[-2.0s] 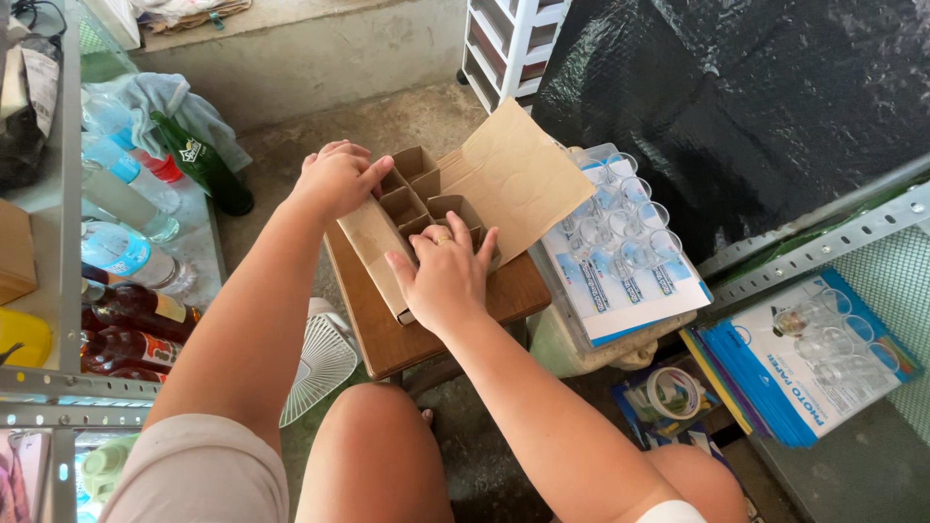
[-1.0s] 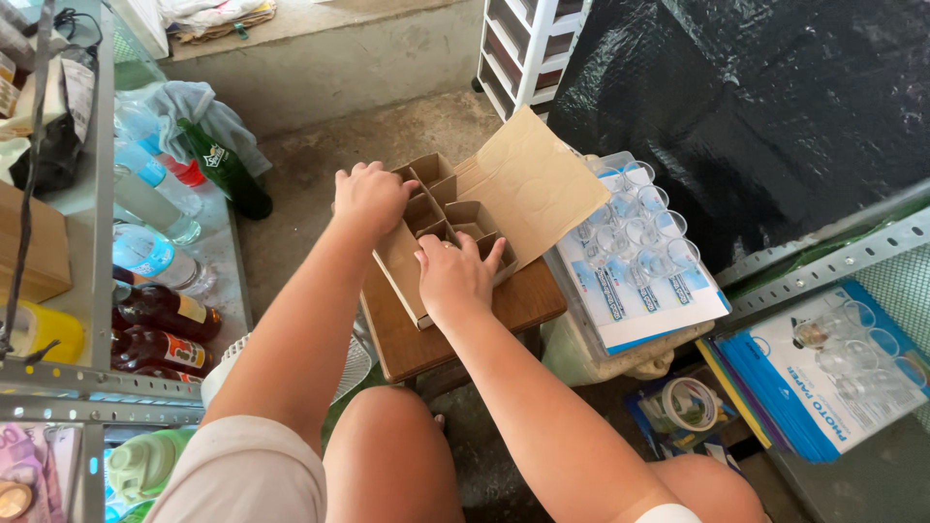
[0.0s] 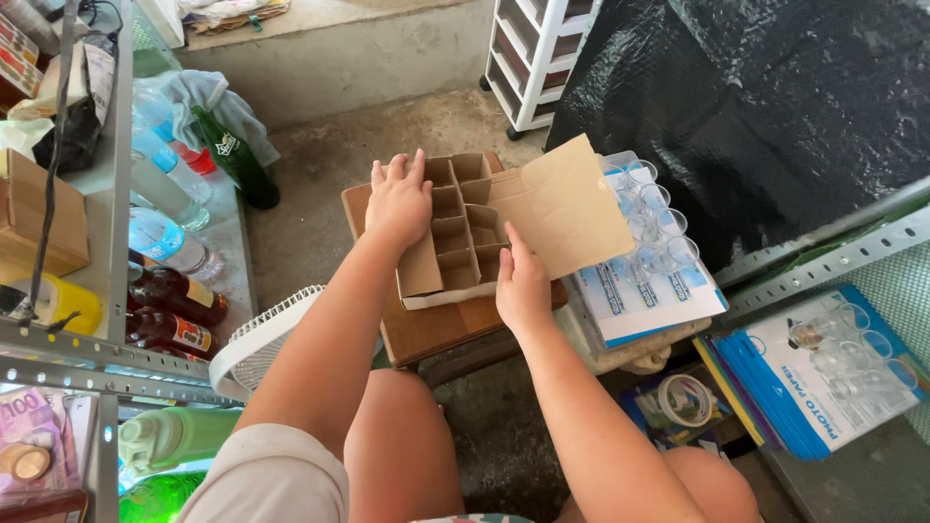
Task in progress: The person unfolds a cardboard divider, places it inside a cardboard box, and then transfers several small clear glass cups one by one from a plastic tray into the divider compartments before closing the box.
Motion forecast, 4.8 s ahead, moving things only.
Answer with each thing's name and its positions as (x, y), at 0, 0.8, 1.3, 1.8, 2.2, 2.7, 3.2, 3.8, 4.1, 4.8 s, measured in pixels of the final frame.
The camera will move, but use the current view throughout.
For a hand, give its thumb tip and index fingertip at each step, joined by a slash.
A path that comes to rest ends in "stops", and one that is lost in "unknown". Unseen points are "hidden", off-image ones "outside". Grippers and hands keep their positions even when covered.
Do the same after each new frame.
left hand: (428, 184)/(418, 156) (428, 183)/(418, 156) (427, 182)/(411, 158) (636, 266)/(646, 243) (646, 320)/(648, 314) (621, 309)/(622, 303) (634, 312)/(637, 299) (412, 297)/(407, 267) (406, 254)/(387, 228) (437, 290)/(445, 280)
right hand: (507, 254)/(510, 225) (495, 219)/(471, 211) (515, 213)/(514, 195) (682, 266)/(688, 258) (670, 294)/(679, 287) (630, 287)/(665, 273) (629, 294)/(661, 281) (659, 291)/(688, 282) (584, 264)/(601, 252) (448, 287)/(454, 286)

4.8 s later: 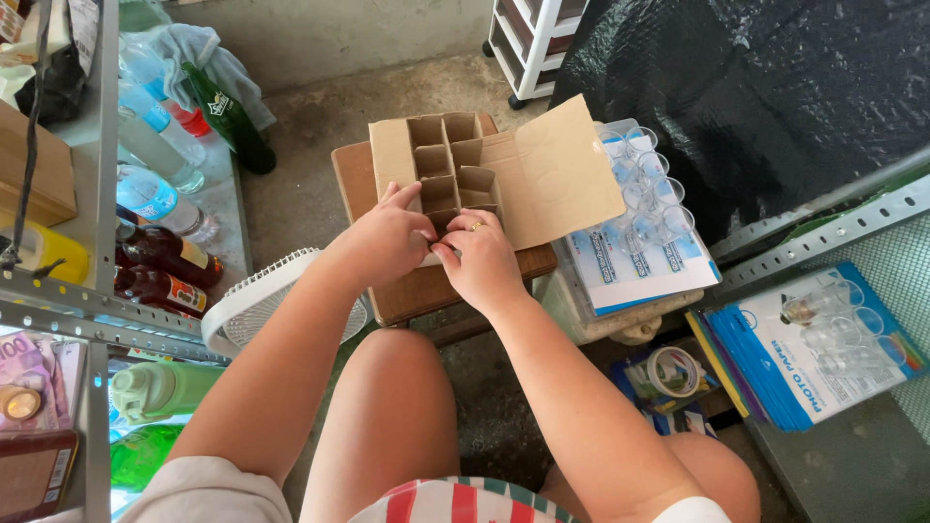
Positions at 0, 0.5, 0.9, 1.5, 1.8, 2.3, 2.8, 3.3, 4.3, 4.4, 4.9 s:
small clear glass cup: (645, 231) (645, 231) (645, 231) (645, 231) (645, 231) (645, 231) (645, 231) (645, 231) (655, 239) (660, 246) (559, 209)
left hand: (426, 251)/(435, 242) (414, 245)/(428, 234) (412, 244)/(424, 235) (390, 258)/(423, 237) (392, 256)/(419, 228) (394, 256)/(417, 229) (426, 243)/(426, 232) (619, 263)/(620, 245) (633, 259)/(638, 228) (643, 261)/(641, 228) (537, 233)/(525, 206)
right hand: (438, 249)/(443, 248) (436, 247)/(436, 242) (441, 264)/(417, 253) (445, 267)/(418, 255) (441, 266)/(417, 251) (430, 260)/(409, 263) (552, 236)/(540, 238) (643, 264)/(670, 253) (637, 255)/(673, 248) (639, 251)/(680, 241) (545, 222)/(587, 191)

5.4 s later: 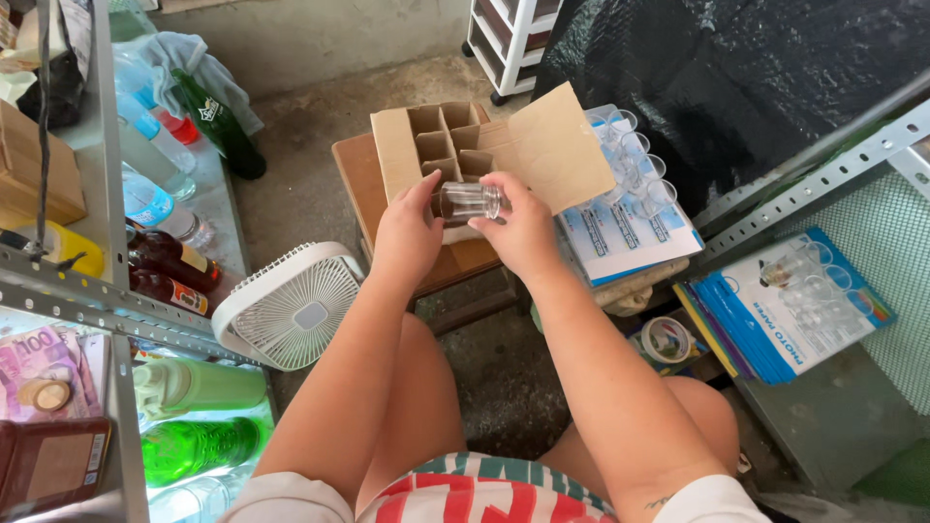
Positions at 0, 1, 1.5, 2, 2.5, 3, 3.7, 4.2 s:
small clear glass cup: (468, 200) (442, 212) stops
small clear glass cup: (657, 198) (657, 198) (657, 198) (657, 198) (657, 198) (658, 201) (690, 203) (537, 155)
left hand: (439, 223)/(437, 175) (448, 229)/(439, 202) (451, 228)/(450, 197) (506, 220)/(506, 197) (642, 230)/(652, 220) (650, 220)/(651, 192) (667, 231)/(679, 182) (508, 194)/(521, 141)
right hand: (473, 223)/(484, 181) (459, 220)/(442, 196) (465, 226)/(467, 198) (511, 214)/(509, 192) (647, 229)/(653, 216) (642, 216)/(682, 188) (670, 217)/(712, 193) (518, 179)/(563, 128)

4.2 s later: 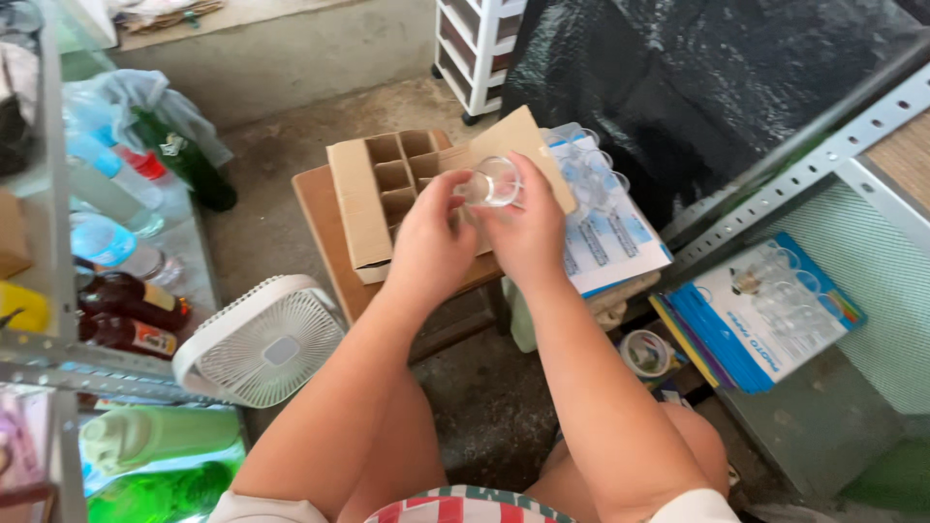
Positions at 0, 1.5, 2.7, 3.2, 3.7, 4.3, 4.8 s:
small clear glass cup: (493, 183) (398, 205) (406, 211) stops
small clear glass cup: (575, 207) (575, 207) (575, 207) (575, 207) (583, 225) (606, 209) (436, 154)
left hand: (461, 225)/(471, 172) (391, 234)/(380, 199) (557, 270)/(549, 247) (550, 249)/(546, 238) (569, 233)/(564, 231) (590, 229)/(578, 200) (410, 176)/(393, 143)
right hand: (474, 208)/(515, 156) (395, 221)/(410, 185) (584, 237)/(596, 226) (554, 233)/(575, 219) (564, 240)/(590, 227) (580, 215)/(630, 198) (430, 172)/(454, 143)

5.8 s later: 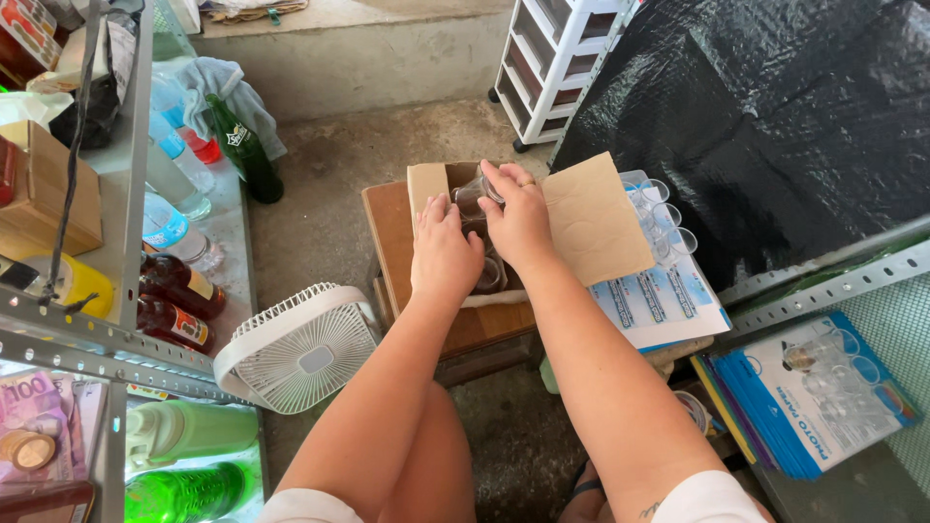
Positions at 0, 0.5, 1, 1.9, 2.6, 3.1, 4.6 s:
small clear glass cup: (658, 245) (658, 245) (658, 245) (658, 245) (648, 260) (685, 294) (475, 164)
left hand: (472, 240)/(453, 210) (469, 238)/(458, 206) (474, 236)/(462, 208) (661, 306)/(668, 283) (619, 291)/(622, 281) (657, 325)/(664, 292) (452, 205)/(455, 157)
right hand: (482, 201)/(484, 164) (470, 215)/(459, 189) (473, 217)/(467, 193) (680, 286)/(685, 280) (638, 270)/(667, 263) (662, 302)/(702, 291) (456, 182)/(487, 143)

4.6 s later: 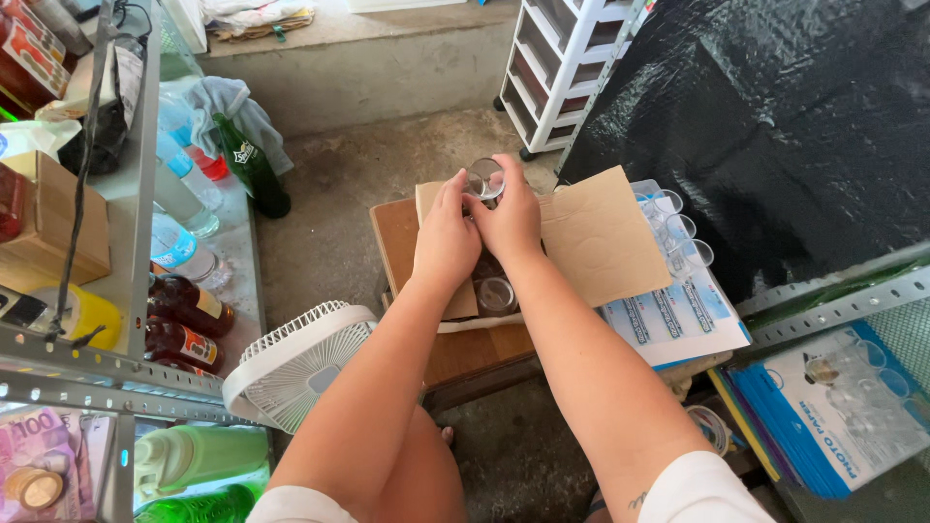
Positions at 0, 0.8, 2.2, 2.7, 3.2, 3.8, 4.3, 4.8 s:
small clear glass cup: (484, 180) (473, 193) stops
small clear glass cup: (695, 256) (695, 256) (695, 256) (695, 256) (695, 271) (718, 270) (556, 275) (530, 285)
left hand: (461, 222)/(464, 174) (469, 213)/(461, 185) (729, 302)/(750, 290) (683, 296)/(673, 265) (691, 298)/(686, 258) (696, 321)/(712, 263) (527, 310)/(546, 271) (519, 317)/(526, 272)
right hand: (465, 198)/(496, 159) (468, 207)/(480, 176) (731, 284)/(735, 276) (691, 282)/(722, 267) (675, 279)/(711, 261) (692, 288)/(744, 259) (536, 296)/(582, 259) (524, 308)/(558, 266)

